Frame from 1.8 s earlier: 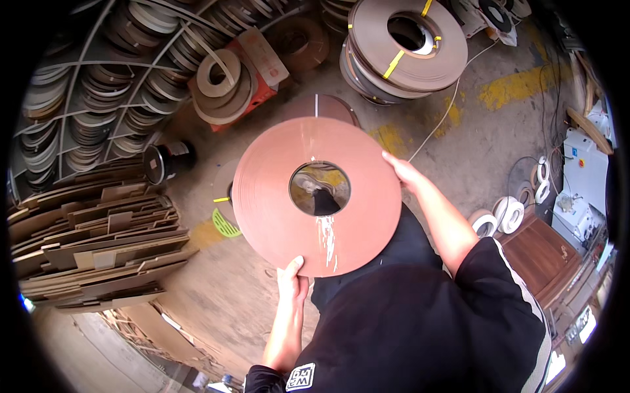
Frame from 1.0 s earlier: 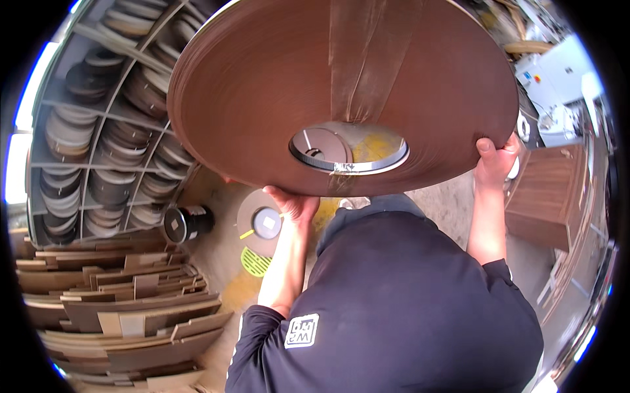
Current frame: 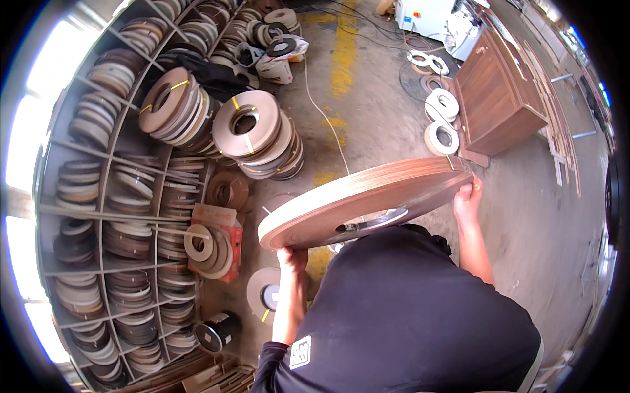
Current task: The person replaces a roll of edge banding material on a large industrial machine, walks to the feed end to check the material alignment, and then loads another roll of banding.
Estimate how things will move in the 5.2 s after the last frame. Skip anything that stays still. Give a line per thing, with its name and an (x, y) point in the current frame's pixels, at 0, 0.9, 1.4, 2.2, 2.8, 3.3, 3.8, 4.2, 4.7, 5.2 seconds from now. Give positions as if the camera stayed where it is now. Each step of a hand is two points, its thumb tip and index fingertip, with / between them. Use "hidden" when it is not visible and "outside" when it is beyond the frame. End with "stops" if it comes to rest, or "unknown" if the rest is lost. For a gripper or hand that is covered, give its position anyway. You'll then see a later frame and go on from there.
large brown edge banding roll: (366, 206) (437, 135) (437, 84) (373, 15) outside outside outside outside outside outside
left hand: (283, 252)/(286, 220) (362, 128)/(364, 128) (384, 64)/(385, 70) (346, 32)/(349, 39) outside outside outside outside outside outside
right hand: (465, 188)/(455, 172) (496, 145)/(492, 157) (486, 104)/(483, 107) outside/(397, 0) outside outside outside outside outside outside

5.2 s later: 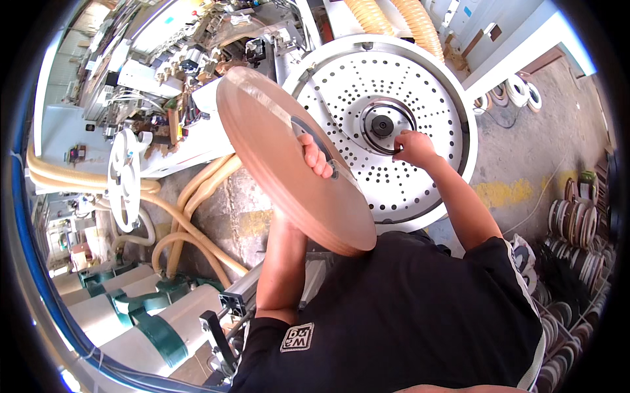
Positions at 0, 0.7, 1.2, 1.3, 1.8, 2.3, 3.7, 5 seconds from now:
large brown edge banding roll: (300, 160) (282, 154) (311, 151) (311, 148) (314, 134) (322, 138) (323, 140) (316, 142)
loose coil of brown banding strip: (384, 128) (384, 128) (384, 128) (384, 128) (384, 128) (386, 136) (348, 132) (342, 142)
thin black core ring: (389, 126) (365, 141) (310, 124) (298, 120) (237, 107) hidden hidden hidden
left hand: (288, 147)/(308, 140) (274, 147)/(298, 136) (287, 145)/(325, 145) (284, 139)/(324, 140) (309, 127)/(327, 123) (316, 127)/(331, 118) (282, 117)/(326, 105) (275, 124)/(327, 106)
right hand: (395, 158)/(399, 151) (380, 121)/(386, 116) outside (166, 8)/(173, 4) (413, 152)/(409, 137) (385, 152)/(387, 147) (363, 167)/(342, 124) (345, 169)/(357, 135)

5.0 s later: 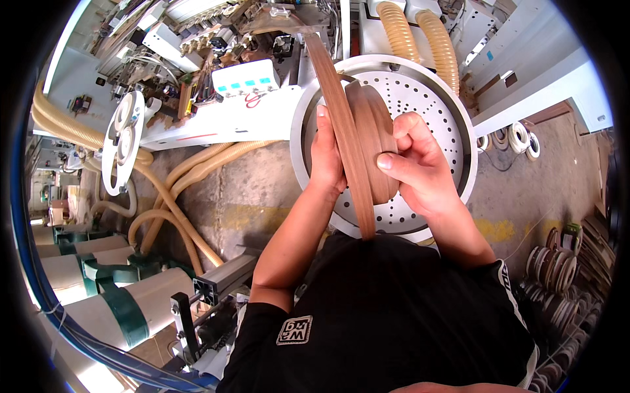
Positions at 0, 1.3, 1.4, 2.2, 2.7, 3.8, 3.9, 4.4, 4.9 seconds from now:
large brown edge banding roll: (345, 138) (349, 139) (349, 140) (350, 138) (352, 138) (330, 142) (331, 142) (337, 143) (361, 142)
loose coil of brown banding strip: (374, 140) (376, 142) (377, 143) (379, 140) (381, 138) (410, 129) (401, 128) (392, 120) (392, 119)
left hand: (314, 110)/(361, 109) (318, 114)/(361, 113) (318, 114)/(362, 113) (329, 116)/(369, 115) (346, 118)/(371, 116) (324, 131)/(345, 122) (325, 133)/(346, 122) (324, 129)/(351, 127) (334, 116)/(368, 119)
right hand: (381, 161)/(397, 134) (387, 165)/(400, 141) (387, 165)/(400, 142) (391, 163)/(400, 122) (394, 158)/(395, 106) (432, 172)/(426, 164) (429, 172)/(422, 167) (406, 157)/(402, 156) (402, 158)/(393, 117)

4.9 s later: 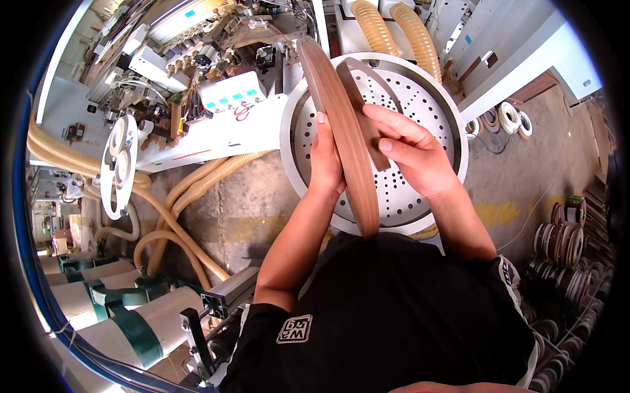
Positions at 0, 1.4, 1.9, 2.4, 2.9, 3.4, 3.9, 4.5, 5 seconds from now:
large brown edge banding roll: (345, 138) (331, 142) (330, 146) (339, 156) (355, 170) (365, 185) (358, 186) (348, 179) (336, 175)
loose coil of brown banding strip: (371, 111) (361, 124) (364, 129) (371, 146) (396, 161) (406, 161) (399, 160) (381, 113) (381, 114)
left hand: (314, 116)/(349, 115) (298, 121)/(346, 117) (303, 126)/(314, 113) (371, 202)/(332, 145) (397, 213)/(345, 164) (408, 219)/(358, 170) (400, 216)/(352, 171) (380, 213)/(332, 173) (363, 211)/(323, 179)
right hand: (382, 145)/(369, 108) (365, 177)/(349, 136) (364, 180)/(353, 144) (375, 193)/(365, 159) (398, 205)/(385, 164) (404, 210)/(390, 164) (403, 200)/(387, 159) (399, 131)/(390, 131) (382, 163)/(380, 157)

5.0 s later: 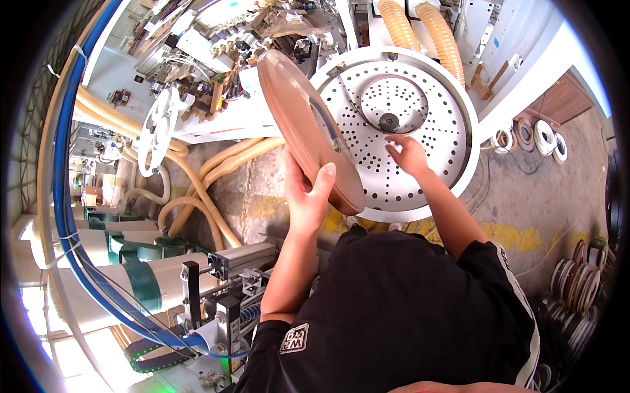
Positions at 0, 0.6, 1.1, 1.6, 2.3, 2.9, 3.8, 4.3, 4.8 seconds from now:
large brown edge banding roll: (311, 132) (281, 159) (230, 161) (204, 175) (175, 138) (150, 121) (161, 112) stops
left hand: (331, 166)/(304, 137) (277, 210)/(267, 190) (196, 213)/(205, 197) (196, 223)/(205, 214) (175, 197)/(185, 193) (151, 157)/(154, 152) (201, 151)/(203, 153) (202, 73)/(210, 73) (191, 58)/(198, 52)
right hand: (389, 149)/(389, 143) (352, 167)/(352, 179) (294, 131)/(290, 139) (232, 154)/(239, 162) (193, 128)/(197, 134) (169, 108)/(173, 111) (245, 185)/(256, 188) (266, 162)/(273, 161) (315, 149)/(317, 148)

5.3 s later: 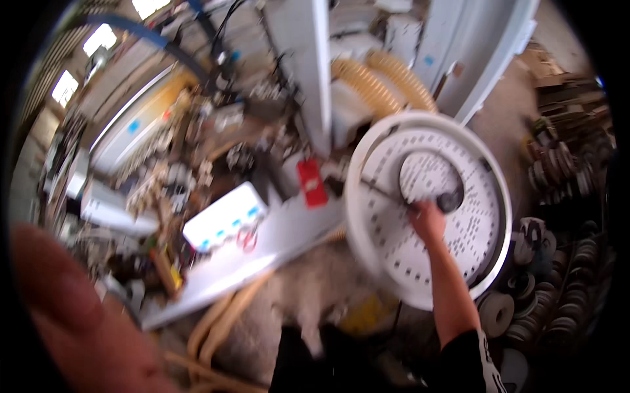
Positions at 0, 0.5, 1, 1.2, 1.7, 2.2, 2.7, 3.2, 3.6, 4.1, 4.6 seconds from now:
left hand: (228, 372)/(213, 336) (307, 361)/(304, 350) (300, 359)/(296, 347) (311, 356)/(309, 344) (381, 319)/(385, 308) (480, 326)/(479, 324) (524, 281)/(520, 284) (560, 219)/(557, 220) (537, 222)/(531, 222) (509, 275)/(501, 276) (450, 336)/(441, 335)
right hand: (408, 213)/(413, 205) (417, 216)/(423, 202) (429, 232)/(438, 217) (431, 248)/(438, 232) (450, 312)/(456, 302) (443, 356)/(442, 352) (498, 307)/(492, 305) (537, 249)/(533, 253) (537, 212)/(537, 217) (521, 237)/(516, 238) (487, 293)/(483, 295)

